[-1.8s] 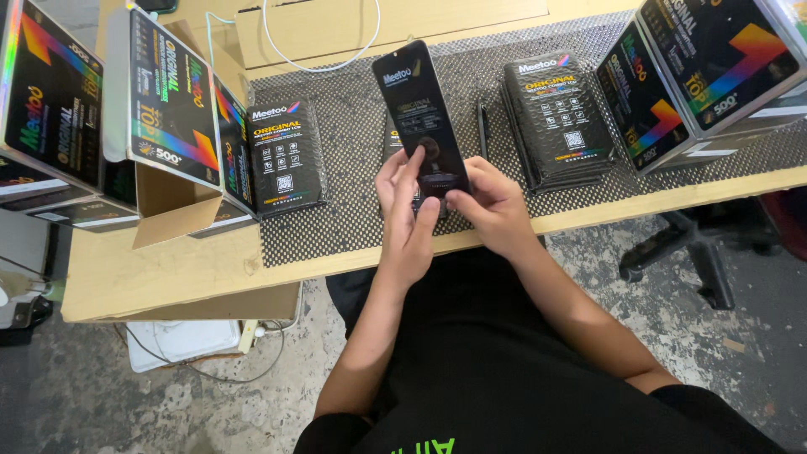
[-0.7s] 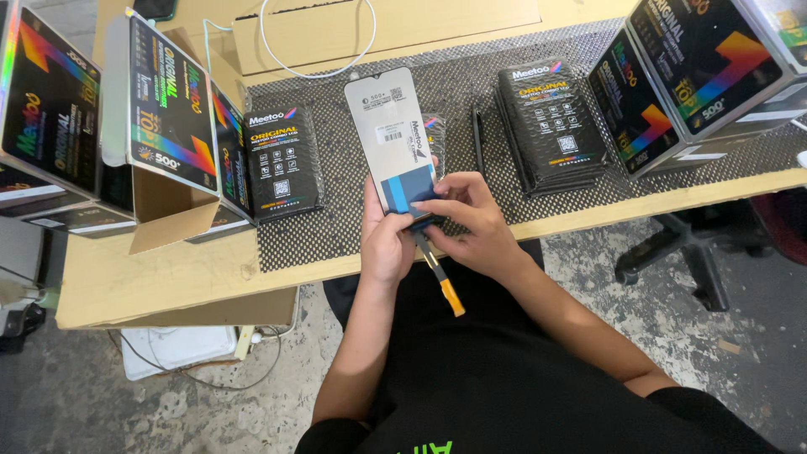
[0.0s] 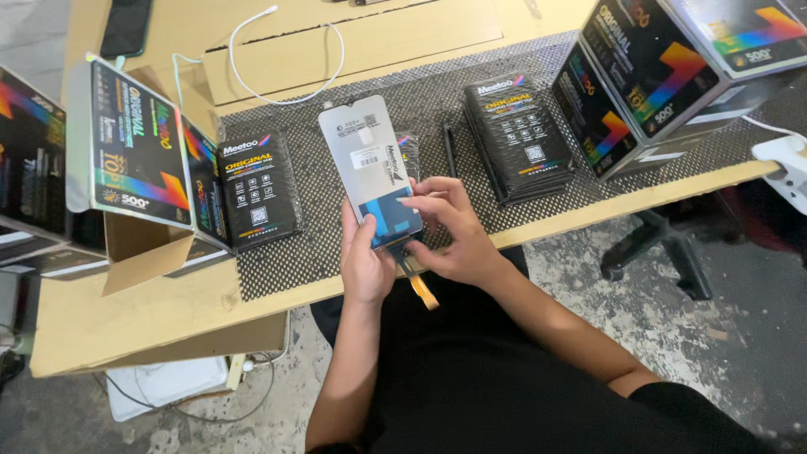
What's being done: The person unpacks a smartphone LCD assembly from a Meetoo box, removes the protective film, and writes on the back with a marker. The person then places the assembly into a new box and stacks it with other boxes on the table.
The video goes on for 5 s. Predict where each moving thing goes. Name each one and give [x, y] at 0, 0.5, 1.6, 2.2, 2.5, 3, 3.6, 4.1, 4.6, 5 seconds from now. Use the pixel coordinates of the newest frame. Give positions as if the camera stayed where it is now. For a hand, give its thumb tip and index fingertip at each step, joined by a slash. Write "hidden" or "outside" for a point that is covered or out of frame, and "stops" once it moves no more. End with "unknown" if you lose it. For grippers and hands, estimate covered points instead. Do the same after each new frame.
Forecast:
phone LCD assembly with flex cable: [371, 172] [389, 174] [391, 187] [388, 192] stops
black marker pen: [450, 154] [450, 154] [450, 154] [450, 154] [450, 154] [444, 140] [436, 124] [409, 148] [419, 148] [427, 149]
left hand: [373, 219]/[353, 185] [389, 220]/[379, 168] [375, 225]/[372, 219] [376, 232]/[377, 220] [375, 233]/[376, 222] [378, 235]/[377, 220] [381, 235]/[380, 215] stops
right hand: [406, 250]/[407, 210] [411, 242]/[407, 210] [430, 236]/[418, 214] [431, 240]/[413, 219] [444, 200]/[429, 175] [443, 154]/[441, 136] [431, 110]/[436, 75] [404, 138]/[409, 145] [392, 144]/[388, 141] [390, 171]/[391, 162]

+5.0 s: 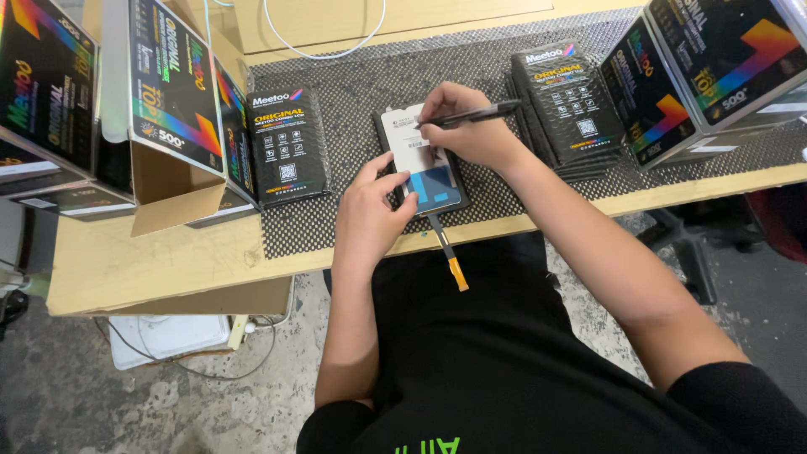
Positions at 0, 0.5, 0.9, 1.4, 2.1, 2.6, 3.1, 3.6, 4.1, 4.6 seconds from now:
black marker pen: [469, 116] [470, 111] [472, 110] [471, 111] [473, 110] [471, 110] [472, 112] [465, 84] [463, 93] [461, 106]
right hand: [425, 137]/[428, 127] [427, 139]/[435, 131] [426, 139]/[436, 132] [424, 142]/[434, 136] [424, 140]/[436, 134] [433, 139]/[445, 137] [432, 138]/[444, 136] [441, 97]/[454, 93] [458, 119]/[458, 46] [453, 120]/[448, 64]

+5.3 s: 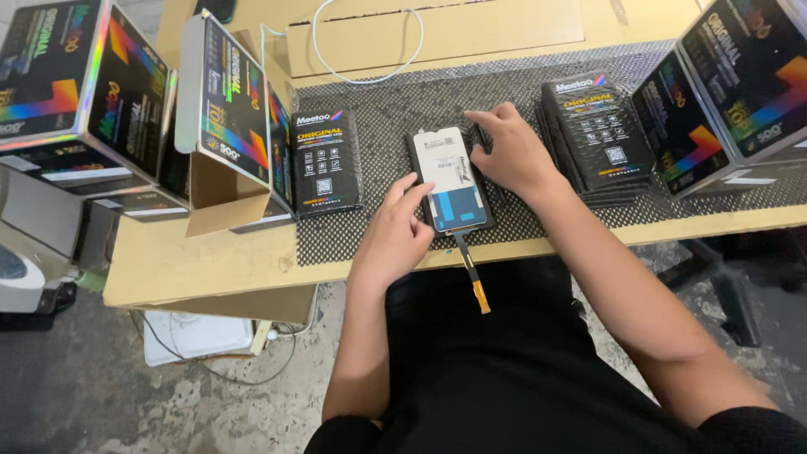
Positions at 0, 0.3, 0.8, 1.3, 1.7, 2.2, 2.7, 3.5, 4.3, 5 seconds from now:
phone LCD assembly with flex cable: [450, 179] [449, 180] [445, 179] [446, 169] [512, 165] [543, 168] [559, 167] [644, 123] [580, 128] [529, 193]
black Meetoo packaging sleeve: [450, 182] [450, 182] [450, 182] [450, 182] [450, 182] [441, 180] [441, 192] [482, 226] [492, 212] [500, 213]
left hand: [421, 238]/[435, 197] [456, 263]/[433, 191] [455, 229]/[424, 184] [452, 228]/[427, 177] [506, 243]/[515, 223] [459, 211]/[463, 183] [469, 228]/[445, 206] [496, 262]/[465, 185] [518, 250]/[466, 164] [525, 246]/[470, 166]
right hand: [479, 154]/[469, 124] [490, 172]/[479, 146] [480, 229]/[471, 209] [479, 234]/[469, 200] [535, 203]/[512, 200] [540, 201]/[535, 188] [549, 206]/[549, 193] [611, 189]/[605, 172] [542, 193]/[536, 172] [561, 213]/[531, 178]

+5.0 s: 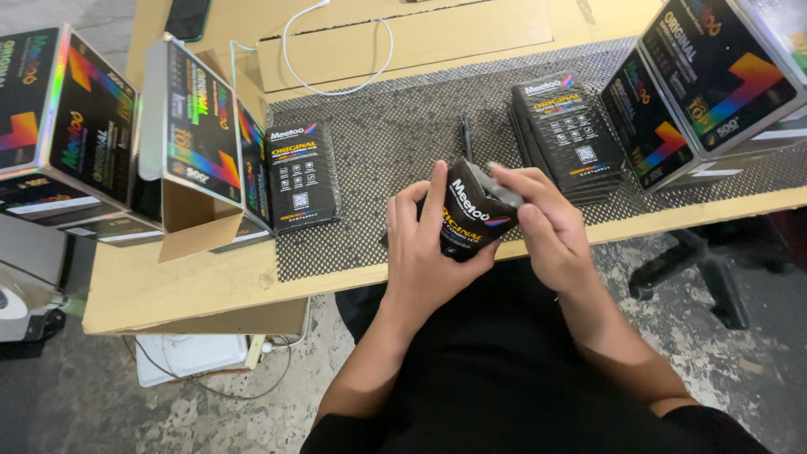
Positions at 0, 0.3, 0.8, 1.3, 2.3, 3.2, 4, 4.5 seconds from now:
black Meetoo packaging sleeve: [473, 214] [485, 182] [590, 103] [561, 123] [569, 129] [572, 129] stops
left hand: [501, 246]/[439, 169] [537, 232]/[439, 127] [602, 197]/[572, 121] [572, 192]/[560, 141] [572, 195]/[555, 147] [575, 201]/[553, 145] [582, 219]/[549, 147] [576, 219]/[546, 148]
right hand: [532, 211]/[502, 178] [470, 284]/[488, 245] [631, 151]/[623, 124] [603, 165]/[609, 140] [609, 166]/[617, 142] [615, 170]/[625, 140] [617, 166]/[625, 140] [620, 166]/[624, 140]

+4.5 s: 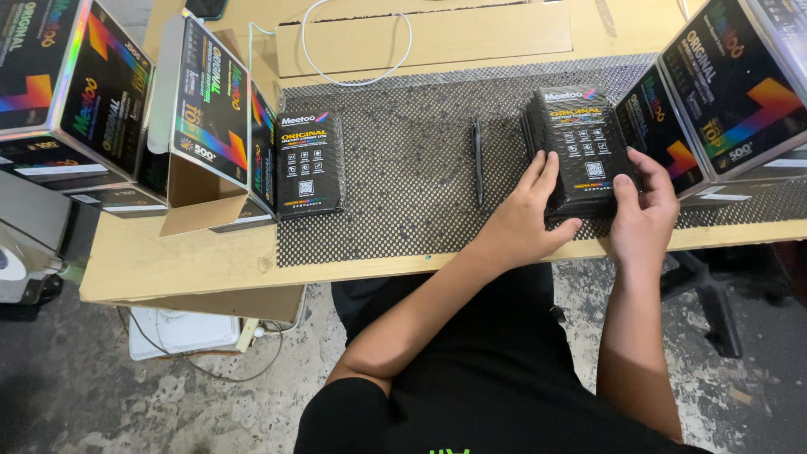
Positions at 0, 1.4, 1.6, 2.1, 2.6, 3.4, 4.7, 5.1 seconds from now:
black Meetoo packaging sleeve: [308, 163] [374, 188] [372, 192] [364, 195] [431, 257] [479, 273] [389, 167] [374, 175]
phone LCD assembly with flex cable: hidden hidden hidden hidden hidden hidden [626, 150] [554, 152]
left hand: [578, 233]/[554, 159] [387, 226]/[340, 189] [389, 235]/[338, 191] [381, 253]/[301, 213] [435, 316]/[380, 223] [459, 299]/[444, 246] [427, 224]/[385, 187] [503, 253]/[505, 164]
right hand: [626, 184]/[633, 158] [554, 259]/[541, 265] [547, 257]/[537, 265] [541, 270]/[531, 277] [546, 290]/[542, 283] [567, 261]/[556, 250] [678, 187]/[653, 175] [630, 170]/[603, 185]

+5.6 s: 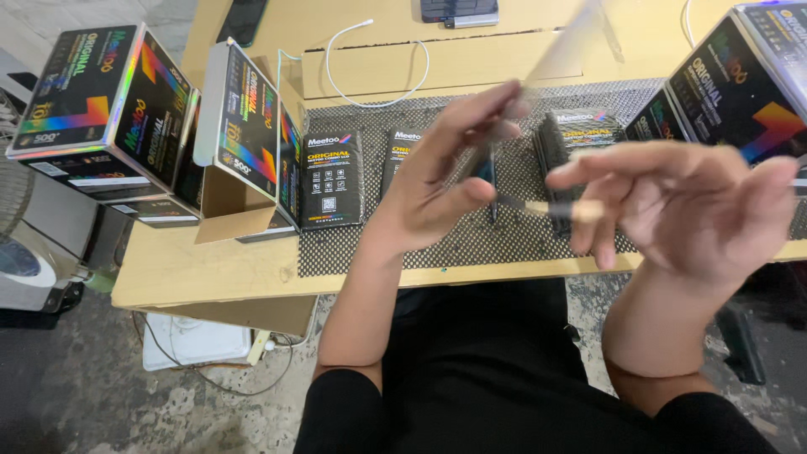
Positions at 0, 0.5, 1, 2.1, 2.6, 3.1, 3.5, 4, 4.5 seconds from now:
phone LCD assembly with flex cable: [536, 88] [511, 91] [521, 118] [529, 136] [523, 138] [477, 101] [454, 88] [455, 82] [445, 81]
left hand: [491, 198]/[506, 101] [451, 162]/[520, 127] [489, 181]/[497, 211] [481, 208]/[487, 135] [473, 223]/[483, 210] [446, 142]/[506, 137] [402, 122]/[518, 113] [414, 103]/[503, 102] [405, 101]/[484, 88]
right hand: [785, 180]/[600, 182] [579, 259]/[507, 222] [496, 275]/[495, 247] [509, 308]/[539, 229] [543, 291]/[530, 278] [522, 234]/[551, 206] [469, 225]/[490, 244] [466, 251]/[480, 265] [473, 288]/[465, 290]

